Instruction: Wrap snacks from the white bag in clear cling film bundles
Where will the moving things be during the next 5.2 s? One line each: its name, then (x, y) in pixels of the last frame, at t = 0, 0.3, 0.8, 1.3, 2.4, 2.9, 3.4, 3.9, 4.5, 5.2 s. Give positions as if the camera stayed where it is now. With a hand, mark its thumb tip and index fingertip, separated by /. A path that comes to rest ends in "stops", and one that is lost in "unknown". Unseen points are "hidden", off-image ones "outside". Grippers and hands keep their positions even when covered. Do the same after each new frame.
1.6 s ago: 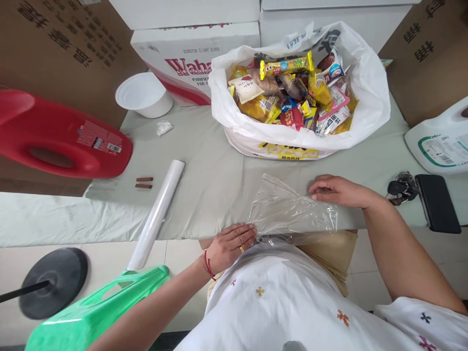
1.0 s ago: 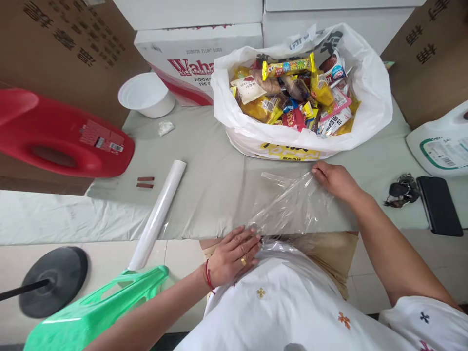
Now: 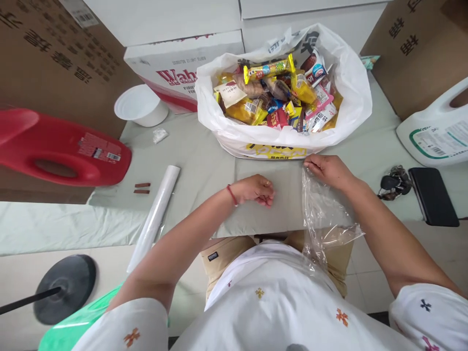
clear cling film sheet: (323, 216) (316, 209) (289, 206) (331, 195) (277, 190) (266, 192) (278, 186) (271, 189) (279, 184) (276, 187)
left hand: (280, 197)/(274, 197) (310, 184)/(288, 197) (269, 194)/(257, 193) (285, 179)/(274, 203) (248, 184)/(255, 190) (225, 175)/(230, 186) (242, 178)/(243, 189) (228, 175)/(233, 183) (237, 168)/(239, 178) (237, 167)/(238, 176)
right hand: (305, 165)/(304, 167) (296, 165)/(295, 167) (292, 165)/(294, 168) (326, 195)/(325, 210) (293, 188)/(290, 189) (298, 180)/(300, 188) (317, 165)/(317, 172) (313, 176)/(312, 181) (312, 206)/(314, 200) (294, 212)/(303, 187)

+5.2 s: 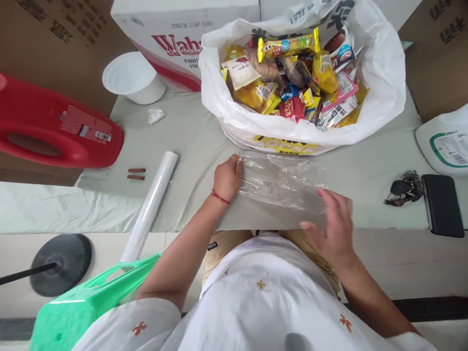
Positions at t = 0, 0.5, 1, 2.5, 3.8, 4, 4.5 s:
clear cling film sheet: (282, 183) (276, 191) (276, 197) (270, 196) (273, 199) stops
left hand: (241, 159)/(242, 169) (238, 157)/(239, 166) (231, 165)/(219, 154) (265, 188)/(258, 167) (263, 188)/(259, 168) stops
right hand: (302, 214)/(314, 188) (261, 240)/(252, 243) (247, 242)/(246, 242) (327, 172)/(322, 181) (323, 242)/(321, 231) (319, 242)/(318, 229) (315, 237)/(316, 223)

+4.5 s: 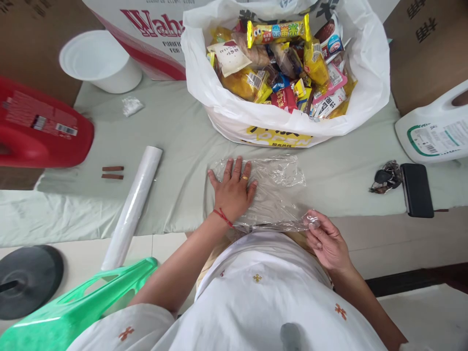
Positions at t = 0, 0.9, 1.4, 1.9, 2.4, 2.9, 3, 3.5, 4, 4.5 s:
clear cling film sheet: (267, 193) (267, 193) (267, 194) (266, 190) (264, 190) (264, 191) (263, 191) (265, 192) (260, 196) (253, 191)
right hand: (309, 227)/(309, 213) (312, 228)/(310, 227) (317, 235)/(316, 238) (309, 232)/(309, 234) (268, 246)/(260, 242) (213, 260)/(222, 262) (212, 263)/(217, 264) (218, 252)/(224, 253) (274, 200)/(278, 179) (343, 158)/(335, 155)

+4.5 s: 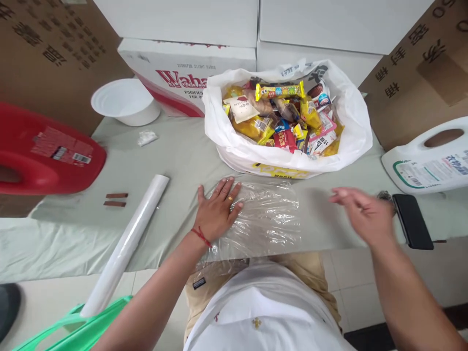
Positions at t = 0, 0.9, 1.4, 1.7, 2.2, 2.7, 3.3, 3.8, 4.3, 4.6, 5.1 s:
clear cling film sheet: (256, 219) (254, 219) (254, 219) (254, 219) (254, 219) (254, 219) (254, 219) (249, 217) (260, 218) (263, 219) (267, 220)
yellow and pink snack packets: (317, 120) (332, 131) (334, 110) (314, 224) (249, 216) (247, 222) (245, 221) (246, 224) (246, 224) (246, 224) (251, 221)
left hand: (241, 203)/(243, 184) (239, 200)/(242, 184) (239, 201)/(242, 184) (240, 202)/(241, 184) (236, 202)/(241, 185) (233, 201)/(239, 184) (219, 196)/(215, 181) (214, 193)/(210, 197) (236, 183)/(225, 170) (246, 190)/(247, 184) (252, 229)/(261, 220)
right hand: (341, 192)/(333, 187) (341, 119)/(337, 117) (337, 111)/(338, 99) (318, 230)/(317, 170) (253, 239)/(245, 220) (243, 227)/(244, 198) (226, 248)/(228, 212) (212, 276)/(203, 270) (260, 273)/(260, 275) (266, 276)/(267, 283) (286, 214)/(288, 213)

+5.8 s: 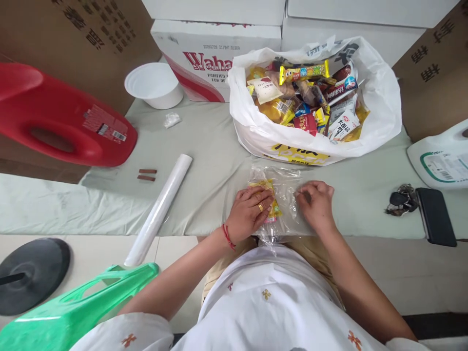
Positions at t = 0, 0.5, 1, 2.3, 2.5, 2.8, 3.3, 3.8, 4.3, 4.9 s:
clear cling film sheet: (278, 205) (277, 207) (267, 199) (267, 201) (271, 203) (270, 203) (269, 199) (267, 209) (270, 211) (269, 202)
yellow and pink snack packets: (266, 200) (266, 201) (266, 198) (267, 201) (267, 201) (267, 200) (267, 200) (265, 207) (267, 209) (265, 205)
left hand: (269, 208)/(277, 201) (271, 208)/(279, 201) (266, 209)/(277, 213) (264, 166)/(261, 170) (255, 173)/(258, 173) (260, 221)/(279, 219) (282, 208)/(272, 191) (264, 184)/(274, 181) (268, 189)/(279, 186) (269, 243)/(279, 248)
right hand: (299, 191)/(302, 190) (295, 199)/(294, 197) (265, 204)/(261, 186) (259, 244)/(248, 229) (272, 276)/(259, 266) (299, 236)/(291, 225) (272, 236)/(265, 227) (275, 244)/(264, 244) (272, 206)/(267, 208) (268, 206)/(263, 209)

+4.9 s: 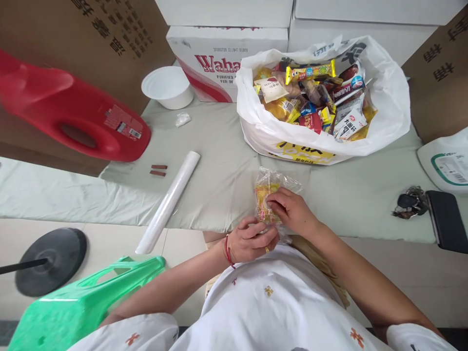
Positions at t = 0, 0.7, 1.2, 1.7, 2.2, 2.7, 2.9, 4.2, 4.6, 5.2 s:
clear cling film sheet: (273, 199) (272, 193) (269, 195) (268, 194) (265, 197) (265, 200) (267, 200) (377, 212) (417, 65) hidden
yellow and pink snack packets: (268, 202) (269, 200) (268, 202) (268, 200) (266, 200) (265, 201) (267, 200) (376, 212) (417, 65) hidden
left hand: (271, 239)/(282, 244) (272, 205)/(259, 185) (273, 210)/(272, 193) (270, 208)/(273, 199) (268, 203)/(265, 191) (255, 203)/(267, 195) (249, 208)/(263, 196) (267, 209)/(270, 213) (264, 215)/(269, 215) (177, 213)/(167, 210)
right hand: (271, 203)/(267, 205) (307, 173)/(305, 173) (275, 163)/(275, 162) (268, 171)/(261, 162) (265, 177)/(260, 179) (270, 212)/(259, 194) (271, 209)/(262, 199) (377, 208)/(379, 196) (428, 125)/(431, 121) (325, 214)/(320, 210)

